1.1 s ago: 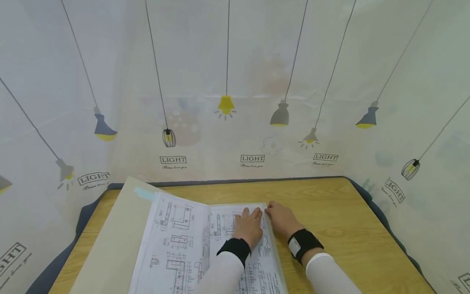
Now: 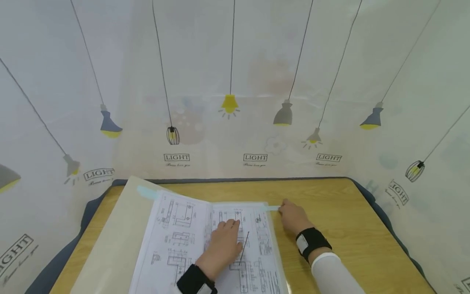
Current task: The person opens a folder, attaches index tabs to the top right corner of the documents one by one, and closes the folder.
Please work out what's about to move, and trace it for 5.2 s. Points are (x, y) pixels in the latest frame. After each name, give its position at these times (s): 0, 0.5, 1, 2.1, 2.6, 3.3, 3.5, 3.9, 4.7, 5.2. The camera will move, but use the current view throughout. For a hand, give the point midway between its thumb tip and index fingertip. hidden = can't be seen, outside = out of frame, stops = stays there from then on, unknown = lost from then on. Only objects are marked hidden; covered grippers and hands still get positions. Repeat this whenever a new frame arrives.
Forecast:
beige folder with technical drawings: (193, 244) (193, 244) (191, 245) (190, 247) (190, 248) (189, 247) (188, 247) (188, 247) (190, 246) (203, 246)
left hand: (242, 227) (212, 242) (208, 249) (207, 247) (207, 247) (207, 243) (197, 234) (114, 221) (101, 245) (136, 224)
right hand: (280, 210) (279, 209) (279, 209) (276, 220) (276, 240) stops

